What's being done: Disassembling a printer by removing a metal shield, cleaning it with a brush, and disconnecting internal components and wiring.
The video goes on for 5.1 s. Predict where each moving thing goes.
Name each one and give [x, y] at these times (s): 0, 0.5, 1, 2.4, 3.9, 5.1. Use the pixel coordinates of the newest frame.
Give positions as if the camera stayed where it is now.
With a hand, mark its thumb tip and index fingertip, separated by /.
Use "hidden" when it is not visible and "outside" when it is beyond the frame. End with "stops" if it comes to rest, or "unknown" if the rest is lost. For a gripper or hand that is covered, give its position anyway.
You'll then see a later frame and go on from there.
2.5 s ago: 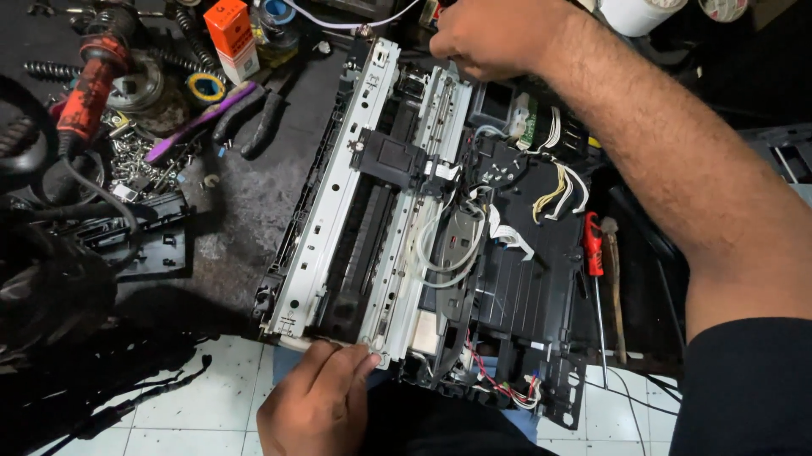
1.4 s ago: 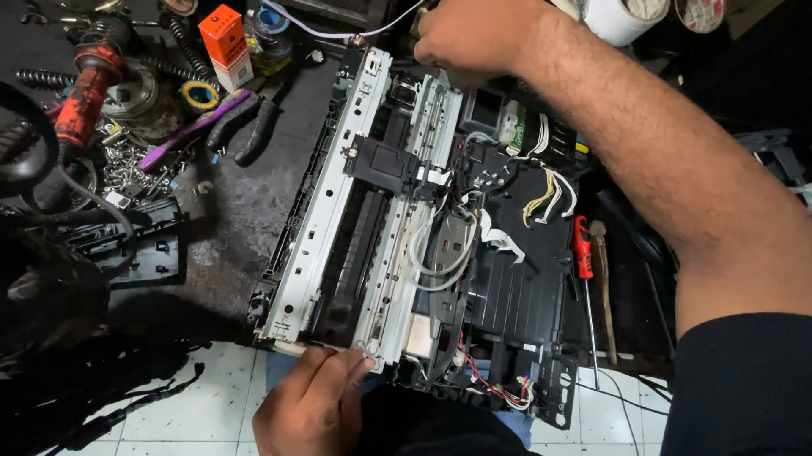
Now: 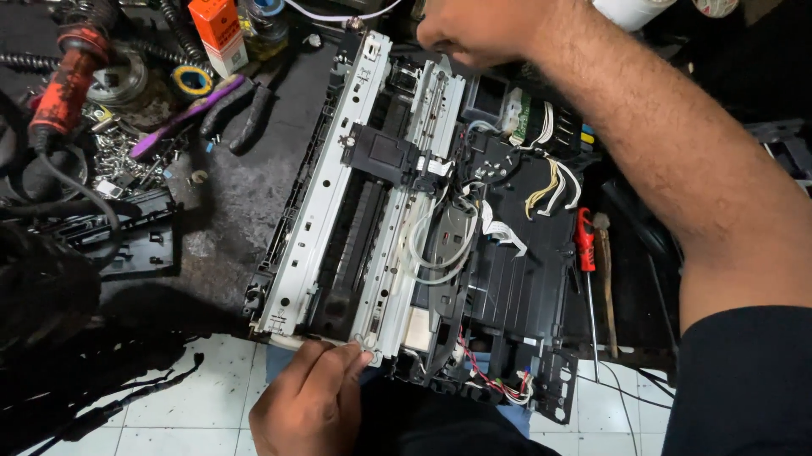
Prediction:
black plastic carriage cover: [383, 156] [383, 156] [383, 156] [383, 156] [352, 277] hidden
print head carriage with green circuit board: [421, 171] [421, 171] [421, 171] [421, 171] [351, 305] [383, 325]
left hand: [362, 344]/[362, 347] [364, 368]/[356, 363] [357, 386]/[352, 365] [319, 428]/[318, 377] [306, 414]/[310, 361] [367, 353]/[394, 300]
right hand: [458, 44]/[447, 52] [465, 45]/[470, 47] [415, 221]/[430, 228] [636, 369]/[638, 291] [351, 302]/[381, 265] [730, 347]/[734, 330]

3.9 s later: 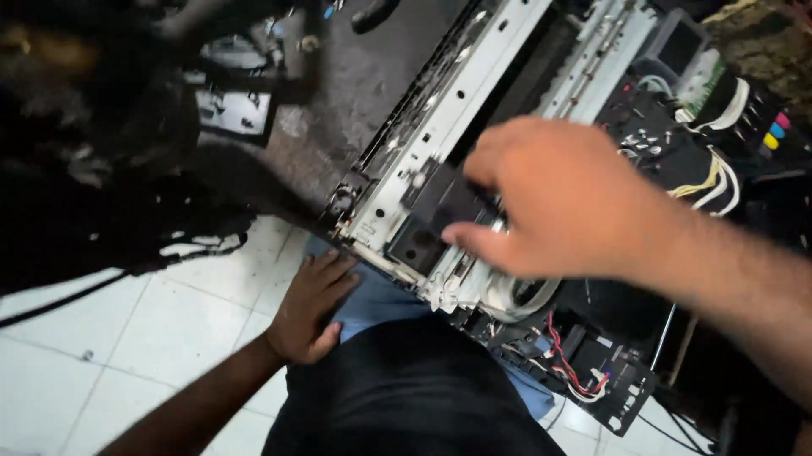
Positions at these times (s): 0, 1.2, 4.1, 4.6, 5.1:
black plastic carriage cover: [454, 205] hidden [447, 232] stops
print head carriage with green circuit board: [425, 234] [476, 269] [470, 245] [465, 248] [448, 275]
curved metal tweezers: hidden hidden [575, 321] [634, 343] [508, 303]
left hand: [341, 324]/[357, 275] [450, 293]/[504, 247] [394, 203]/[382, 178] [417, 246]/[414, 201] [322, 170]/[282, 166]
right hand: [444, 232]/[486, 203] outside [575, 338]/[574, 301] [630, 373]/[630, 313] [547, 291]/[532, 290]

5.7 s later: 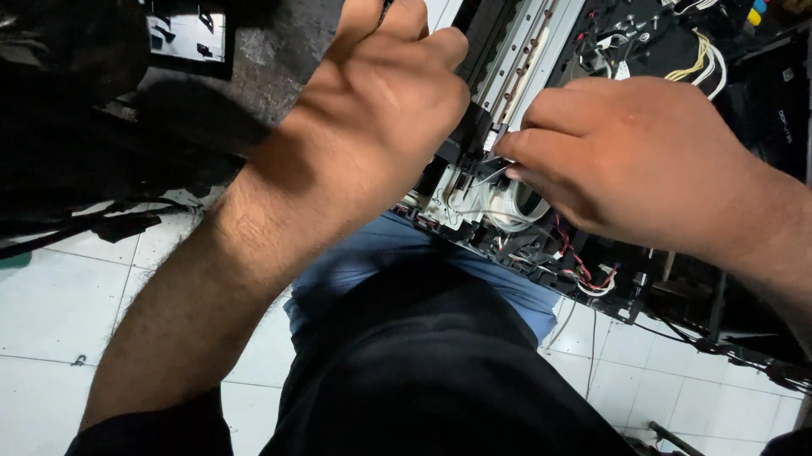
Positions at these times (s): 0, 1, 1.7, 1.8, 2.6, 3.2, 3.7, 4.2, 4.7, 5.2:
print head carriage with green circuit board: [467, 155] [457, 155] [453, 161] [448, 167] [470, 171] [470, 176] [462, 165] [468, 164] [470, 167] [477, 166]
curved metal tweezers: [500, 170] hidden [487, 161] [485, 168] [489, 143] [480, 161] [504, 163] [544, 188] [525, 184] [528, 180]
left hand: [406, 40]/[363, 49] [391, 27]/[357, 49] [398, 107]/[406, 120] [409, 144]/[418, 139] [393, 124]/[422, 142] [401, 83]/[403, 110] [396, 128]/[418, 144] [425, 152]/[424, 128] [429, 146]/[434, 112] [398, 118]/[425, 126]
right hand: [513, 168]/[510, 148] [519, 155]/[534, 167] [512, 157]/[493, 158] [510, 162]/[495, 159] [482, 155]/[500, 157] [508, 154]/[506, 160] [561, 137]/[537, 155] [567, 178]/[537, 177] [556, 168]/[518, 173] [580, 166]/[521, 171]

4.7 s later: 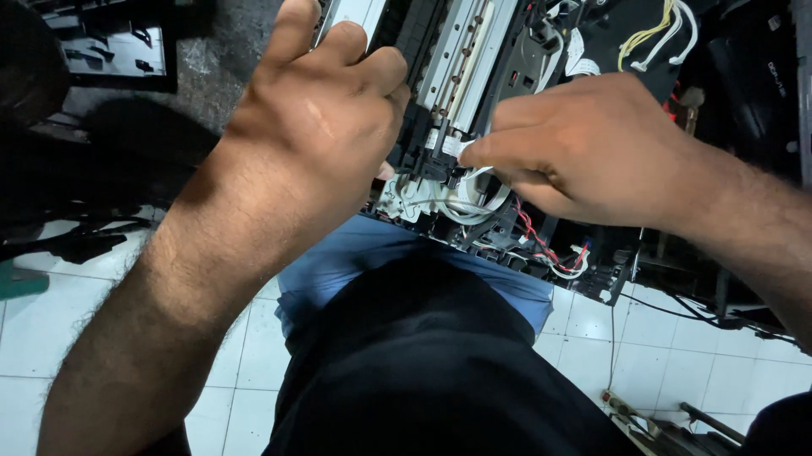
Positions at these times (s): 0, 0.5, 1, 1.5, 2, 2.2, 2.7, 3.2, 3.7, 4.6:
black plastic carriage cover: [411, 133] [411, 133] [411, 133] [418, 126] [389, 116] [387, 111] [396, 110] [397, 103] [394, 109] [397, 101]
print head carriage with green circuit board: [424, 160] [426, 159] [429, 153] [418, 150] [375, 164] [364, 166] [360, 160] [360, 154] [344, 155] [339, 144]
curved metal tweezers: [480, 172] [481, 169] [513, 120] [433, 111] [411, 109] [403, 107] [408, 92] [413, 85] [414, 98] [403, 79]
left hand: [378, 143]/[379, 108] [336, 118]/[368, 123] [389, 163]/[382, 105] [388, 154]/[377, 109] [269, 35]/[212, 11] [223, 5]/[207, 39] outside/[216, 33] outside/[206, 23] outside/[205, 33] outside/[232, 46]
right hand: [510, 153]/[472, 161] [534, 149]/[472, 160] [483, 179]/[484, 96] [404, 182]/[421, 102] [401, 173]/[428, 107] [382, 179]/[421, 107] [398, 154]/[439, 105] [400, 155]/[442, 95] [368, 175]/[399, 101] [389, 149]/[426, 73]

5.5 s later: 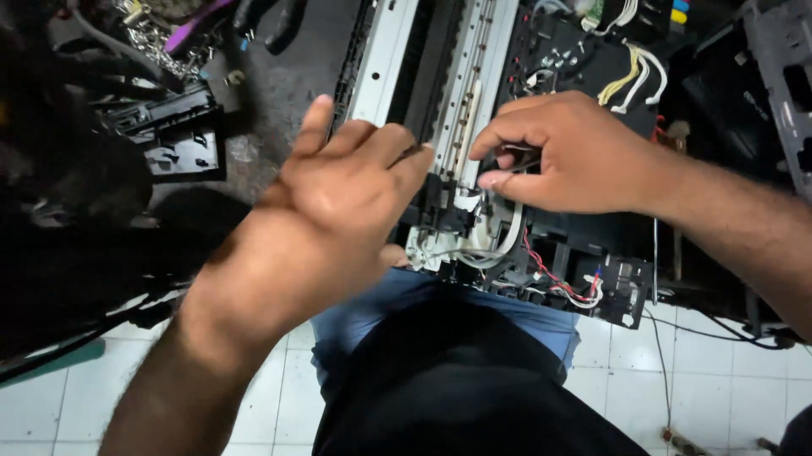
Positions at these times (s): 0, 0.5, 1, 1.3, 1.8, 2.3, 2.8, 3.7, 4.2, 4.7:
black plastic carriage cover: [422, 203] [422, 203] [422, 203] [422, 203] [427, 191] [399, 187] [408, 180] [414, 181] [466, 163] [681, 193]
print head carriage with green circuit board: [439, 213] [443, 215] [444, 212] [446, 213] [445, 204] [386, 216] [381, 210] [383, 213] [401, 196] [399, 208]
curved metal tweezers: [518, 157] [488, 179] [477, 187] [476, 193] [451, 181] [415, 191] [414, 169] [412, 166] [467, 152] [717, 186]
left hand: [412, 262]/[416, 145] [403, 220]/[412, 186] [417, 226]/[413, 185] [419, 224]/[408, 187] [402, 238]/[426, 163] [333, 125]/[307, 131] [263, 124]/[299, 143] [277, 132]/[301, 153] [267, 107]/[300, 143] [304, 164]/[319, 167]
right hand: [487, 180]/[473, 164] [473, 182]/[456, 183] [493, 175]/[467, 177] [496, 168]/[485, 176] [427, 240]/[437, 163] [394, 233]/[425, 169] [404, 223]/[436, 176] [425, 216]/[423, 180] [465, 215]/[481, 160] [639, 232]/[690, 159]

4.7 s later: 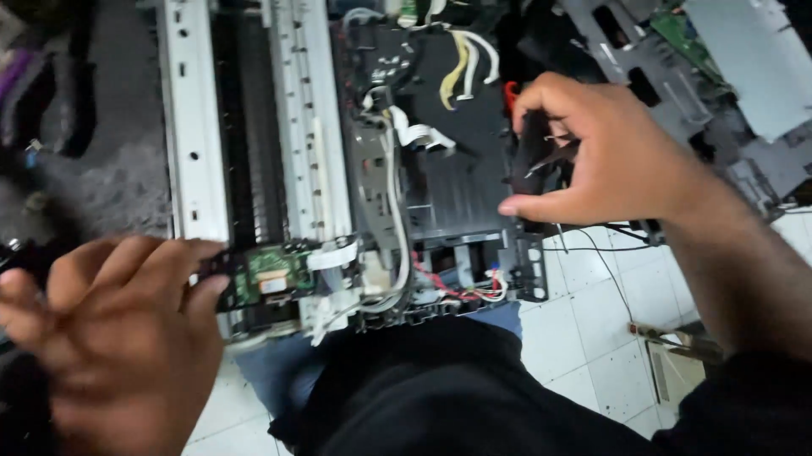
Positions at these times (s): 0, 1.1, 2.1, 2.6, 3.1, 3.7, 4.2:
black plastic carriage cover: [535, 158] [567, 143] [563, 122] hidden hidden hidden hidden
print head carriage with green circuit board: [273, 279] [270, 281] [271, 279] [264, 276] [270, 271] [262, 275] [254, 281]
curved metal tweezers: [553, 152] [598, 186] [580, 196] hidden hidden [452, 182] [450, 193]
left hand: [132, 285]/[154, 279] [223, 280]/[206, 250] [216, 275]/[210, 250] [206, 267]/[205, 240] [225, 275]/[212, 254] [212, 284]/[203, 245] [268, 441]/outside
right hand: [508, 214]/[523, 135] [608, 173]/[513, 117] [594, 135]/[499, 100] unknown

